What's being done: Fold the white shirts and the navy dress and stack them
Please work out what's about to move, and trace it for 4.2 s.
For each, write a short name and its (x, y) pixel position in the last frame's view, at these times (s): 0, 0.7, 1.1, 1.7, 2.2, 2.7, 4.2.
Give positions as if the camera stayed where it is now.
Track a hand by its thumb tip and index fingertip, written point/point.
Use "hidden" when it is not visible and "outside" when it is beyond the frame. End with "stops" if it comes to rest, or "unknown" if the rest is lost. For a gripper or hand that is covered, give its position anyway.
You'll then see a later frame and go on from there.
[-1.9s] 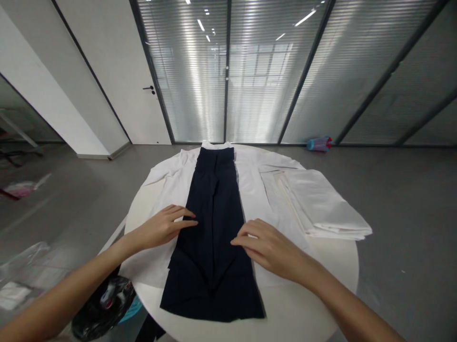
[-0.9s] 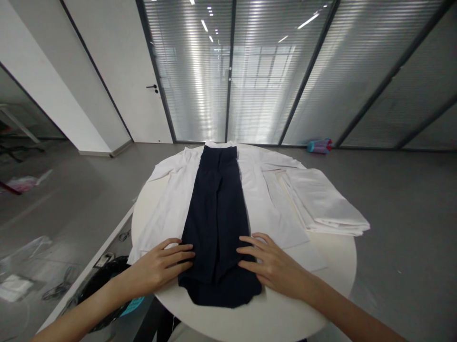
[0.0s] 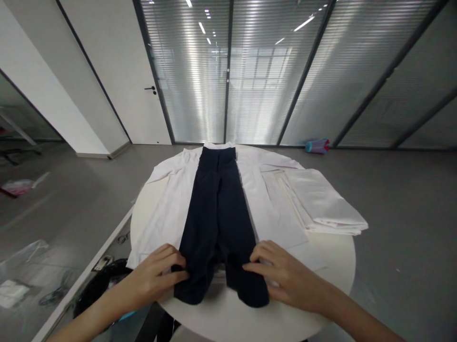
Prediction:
left hand: (176, 272)/(192, 277) (171, 264)/(175, 265) (159, 262)/(152, 272) (165, 302)/(158, 304) (157, 298)/(154, 302) (156, 304)/(162, 297) (150, 303)/(175, 299)
right hand: (260, 276)/(242, 270) (257, 254)/(253, 252) (267, 249)/(267, 249) (265, 300)/(280, 302) (267, 293)/(274, 291) (263, 304)/(256, 288) (271, 306)/(252, 304)

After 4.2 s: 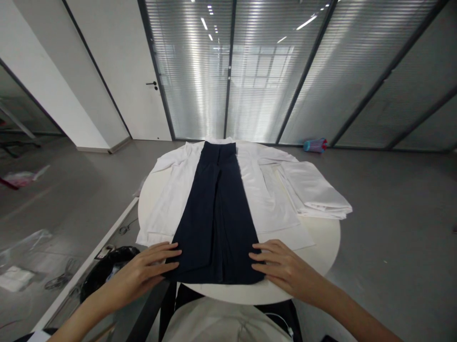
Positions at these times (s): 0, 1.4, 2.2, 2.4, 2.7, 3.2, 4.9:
navy dress: (217, 207) (219, 177) (220, 179) (219, 180) (220, 178) (220, 178) (234, 221)
left hand: (160, 270)/(182, 266) (217, 203)/(220, 187) (196, 190)/(192, 180) (193, 187)/(191, 178) (198, 185)/(200, 179) (212, 207)/(214, 191) (219, 163)/(217, 165)
right hand: (264, 272)/(249, 271) (224, 212)/(222, 191) (236, 199)/(235, 186) (244, 189)/(245, 184) (235, 191)/(234, 180) (226, 209)/(223, 190) unknown

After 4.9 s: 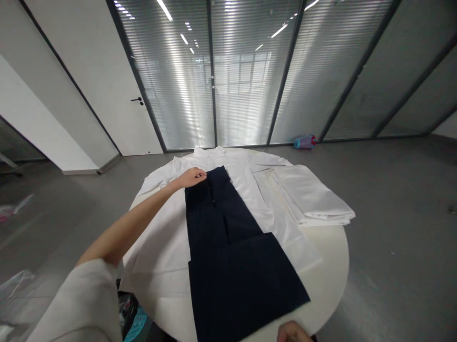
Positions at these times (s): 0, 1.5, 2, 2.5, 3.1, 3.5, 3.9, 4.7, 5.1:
navy dress: (230, 242) (228, 210) (229, 212) (226, 220) (228, 226) stops
left hand: (208, 177)/(207, 179) (170, 163)/(168, 164) (204, 284)/(218, 293) (218, 304)/(229, 312) (213, 222)/(221, 216) (202, 176)/(200, 174) stops

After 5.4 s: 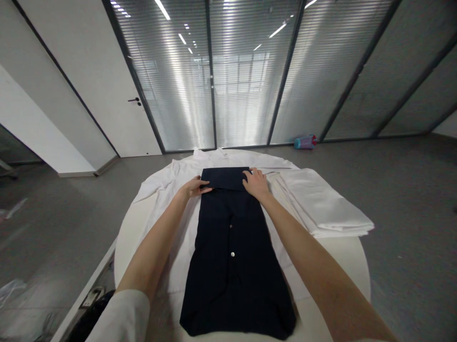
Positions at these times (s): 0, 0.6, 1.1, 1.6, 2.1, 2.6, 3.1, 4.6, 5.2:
navy dress: (232, 237) (231, 238) (231, 237) (232, 238) (231, 237) (231, 237) (231, 237) (231, 238) (230, 207)
left hand: (212, 182)/(204, 173) (214, 192)/(222, 185) (222, 188)/(223, 189) (221, 187)/(221, 189) (215, 185)/(217, 179) (218, 187)/(216, 176) (222, 199)/(227, 187) (184, 287)/(198, 287) (206, 200)/(202, 191)
right hand: (245, 180)/(244, 174) (227, 188)/(226, 185) (227, 188)/(226, 188) (227, 191)/(225, 191) (234, 188)/(228, 186) (231, 185)/(238, 175) (231, 186)/(238, 177) (291, 299)/(267, 299) (261, 203)/(256, 194)

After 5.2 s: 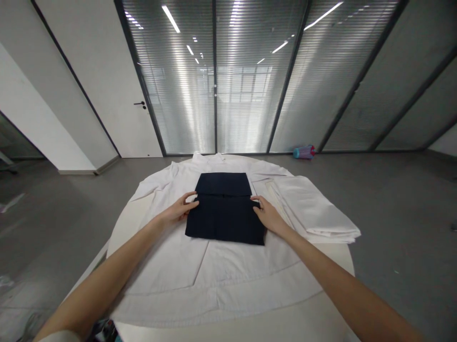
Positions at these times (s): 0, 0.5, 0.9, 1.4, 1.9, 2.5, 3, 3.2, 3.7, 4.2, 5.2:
navy dress: (224, 208) (224, 206) (223, 206) (223, 206) (222, 207) (225, 206) (225, 218) (225, 219) (222, 219) (225, 219) (223, 212)
left hand: (201, 200)/(198, 192) (200, 213)/(200, 198) (216, 227)/(221, 207) (220, 197)/(220, 196) (218, 176)/(218, 174) (211, 175)/(214, 172) (198, 227)/(201, 227) (207, 224)/(204, 223) (223, 220)/(224, 203) (221, 244)/(229, 224) (204, 213)/(210, 205)
right hand: (255, 205)/(250, 197) (254, 206)/(252, 199) (232, 227)/(231, 206) (232, 227)/(232, 205) (234, 223)/(232, 206) (251, 174)/(248, 170) (258, 229)/(251, 226) (239, 226)/(242, 221) (218, 215)/(221, 199) (238, 202)/(239, 194) (240, 199)/(240, 194)

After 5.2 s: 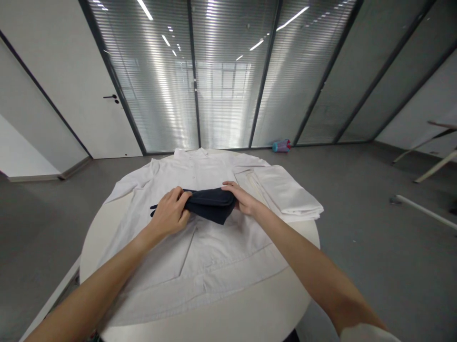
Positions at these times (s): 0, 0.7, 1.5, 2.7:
navy dress: (206, 203) (295, 153) (284, 192) (291, 189)
left hand: (187, 207)/(193, 198) (258, 155)/(271, 146) (280, 178)/(275, 169) (177, 190)/(178, 187)
right hand: (222, 190)/(222, 186) (318, 160)/(325, 149) unknown

